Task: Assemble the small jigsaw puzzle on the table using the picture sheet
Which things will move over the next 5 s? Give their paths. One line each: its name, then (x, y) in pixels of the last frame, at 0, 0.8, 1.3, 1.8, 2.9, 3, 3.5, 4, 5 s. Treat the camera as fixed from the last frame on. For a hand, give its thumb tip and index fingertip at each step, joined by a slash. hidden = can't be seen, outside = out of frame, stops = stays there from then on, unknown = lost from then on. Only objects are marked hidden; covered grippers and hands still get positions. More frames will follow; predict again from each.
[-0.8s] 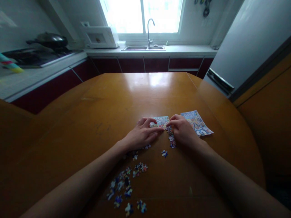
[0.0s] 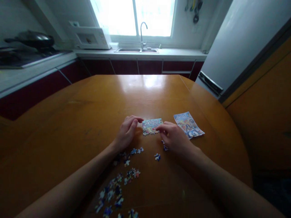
blue and white puzzle piece: (157, 157) (154, 164) (155, 164) (154, 164) (149, 180) stops
white and lilac puzzle piece: (140, 150) (140, 150) (140, 150) (140, 150) (139, 153) (140, 155) (142, 158) stops
left hand: (137, 120)/(143, 122) (138, 120)/(143, 123) (138, 121)/(143, 123) (137, 120)/(143, 123) (131, 116)/(139, 120) (131, 116)/(139, 120) (132, 117)/(139, 121) stops
right hand: (162, 133)/(156, 133) (159, 163)/(158, 164) (165, 148)/(163, 154) (157, 167)/(159, 165) (146, 161)/(139, 159) (145, 161)/(139, 161) (145, 162)/(141, 165) (147, 160)/(144, 164) (116, 186)/(114, 182)

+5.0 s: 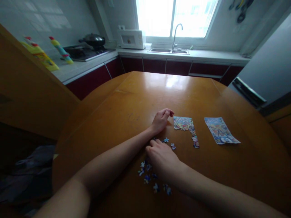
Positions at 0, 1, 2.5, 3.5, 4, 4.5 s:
multicolored puzzle piece: (154, 140) (189, 125) (191, 129) stops
left hand: (169, 110)/(174, 115) (182, 127)/(182, 124) (183, 132)/(186, 131) (182, 131)/(185, 132) (182, 129)/(184, 131) (179, 120)/(180, 125)
right hand: (152, 160)/(150, 156) (191, 122)/(190, 123) (193, 130)/(190, 133) (197, 131)/(189, 133) (200, 125)/(193, 128) (197, 128)/(189, 131)

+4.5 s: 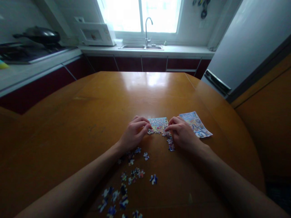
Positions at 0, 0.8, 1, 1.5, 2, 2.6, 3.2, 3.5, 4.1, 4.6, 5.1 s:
left hand: (150, 126)/(152, 131) (147, 122)/(149, 127) (146, 122)/(149, 127) (146, 122)/(148, 127) (146, 122)/(148, 127) (145, 122)/(148, 127) (145, 122)/(148, 127) (145, 121)/(148, 127) (146, 121)/(148, 126) (138, 117)/(142, 121) (131, 113)/(133, 116)
right hand: (171, 129)/(164, 134) (171, 131)/(164, 134) (172, 127)/(166, 130) (172, 128)/(166, 132) (172, 132)/(163, 136) (173, 127)/(166, 128) (173, 126)/(167, 127) (173, 126)/(167, 127) (168, 130)/(161, 129) stops

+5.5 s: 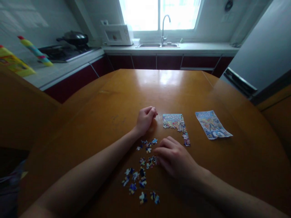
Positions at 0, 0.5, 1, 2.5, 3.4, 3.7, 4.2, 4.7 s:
dark patterned puzzle piece: (153, 160) (153, 158) (151, 157) (177, 127) stops
left hand: (155, 109)/(155, 116) (165, 117)/(164, 125) (165, 117)/(164, 125) (172, 131)/(175, 131) (174, 130)/(175, 131) (171, 127)/(173, 128) stops
right hand: (159, 155)/(155, 157) (156, 160)/(153, 160) (154, 157)/(154, 159) (182, 119)/(180, 122) (182, 121)/(180, 123) (183, 125)/(177, 125) (180, 130)/(174, 132) (183, 127)/(176, 128)

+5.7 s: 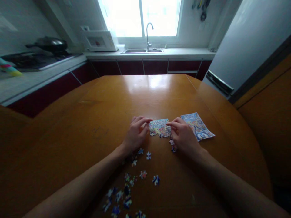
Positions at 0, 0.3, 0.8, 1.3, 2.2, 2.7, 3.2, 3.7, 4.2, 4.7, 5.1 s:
pink puzzle piece: (143, 174) (143, 174) (143, 174) (142, 175) (162, 132) (159, 136) (157, 136) stops
left hand: (148, 125)/(153, 122) (146, 124)/(150, 122) (145, 123)/(148, 121) (144, 123)/(149, 121) (159, 137)/(158, 134) (159, 138)/(158, 138) (157, 139)/(157, 140) (158, 139)/(158, 139) (157, 138)/(159, 138) (153, 133)/(157, 134) (148, 132)/(157, 137)
right hand: (172, 129)/(164, 126) (170, 130)/(165, 127) (169, 129)/(165, 129) (144, 175)/(147, 177) (163, 132)/(162, 131) (160, 137)/(157, 136) (167, 129)/(164, 130) (168, 128)/(164, 129) (165, 134)/(160, 135) (166, 135)/(159, 136) (161, 139)/(156, 141)

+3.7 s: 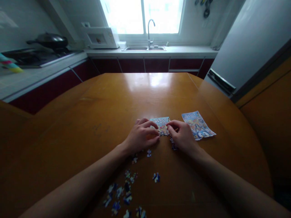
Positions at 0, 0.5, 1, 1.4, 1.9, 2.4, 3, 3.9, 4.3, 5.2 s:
dark multicolored puzzle piece: (135, 176) (135, 176) (135, 176) (135, 176) (135, 176) (135, 176) (135, 176) (134, 177) (135, 176) (158, 132)
left hand: (158, 137)/(159, 137) (158, 136)/(159, 136) (153, 131)/(158, 132) (149, 130)/(157, 135) (150, 131)/(158, 136) (143, 125)/(151, 129) (138, 122)/(142, 120) (138, 121)/(140, 121) (138, 121)/(141, 121) (144, 124)/(149, 128)
right hand: (168, 126)/(165, 127) (166, 132)/(161, 133) (166, 133)/(160, 134) (162, 137)/(157, 139) (162, 136)/(157, 139) (165, 133)/(159, 134) (165, 134)/(158, 133) (135, 180)/(138, 179) (137, 180)/(137, 179) (160, 132)/(158, 135)

